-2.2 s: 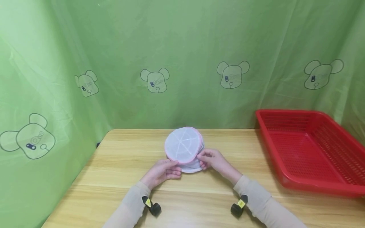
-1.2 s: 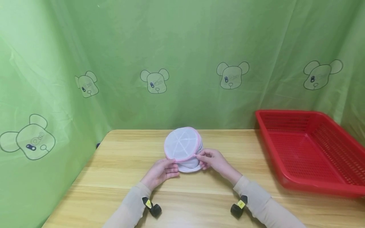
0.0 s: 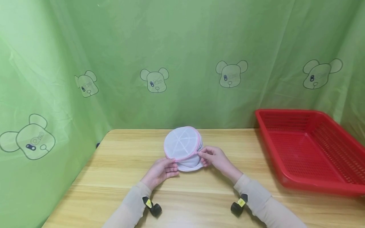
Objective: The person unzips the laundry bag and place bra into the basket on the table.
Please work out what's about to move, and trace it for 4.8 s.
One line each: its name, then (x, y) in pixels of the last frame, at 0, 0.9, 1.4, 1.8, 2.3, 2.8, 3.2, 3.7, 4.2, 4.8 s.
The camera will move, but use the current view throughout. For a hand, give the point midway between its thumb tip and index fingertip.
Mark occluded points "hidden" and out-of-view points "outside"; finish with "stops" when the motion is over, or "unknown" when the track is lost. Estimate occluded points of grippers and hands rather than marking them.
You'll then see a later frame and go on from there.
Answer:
right hand: (207, 154) (209, 152) (210, 150) (209, 151) (208, 154) (207, 156) (205, 159) (204, 163) (204, 160) (205, 158)

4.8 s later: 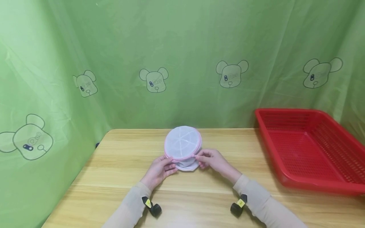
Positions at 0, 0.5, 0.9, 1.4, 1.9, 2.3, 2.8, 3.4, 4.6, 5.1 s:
right hand: (204, 158) (206, 155) (206, 154) (208, 151) (209, 151) (210, 150) (209, 152) (208, 154) (204, 162) (204, 162)

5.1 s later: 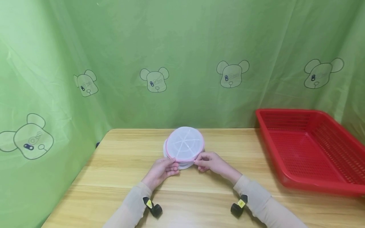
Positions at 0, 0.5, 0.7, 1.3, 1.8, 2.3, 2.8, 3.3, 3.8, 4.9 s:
right hand: (204, 162) (204, 161) (204, 161) (205, 161) (208, 157) (209, 156) (211, 153) (209, 155) (206, 159) (204, 163)

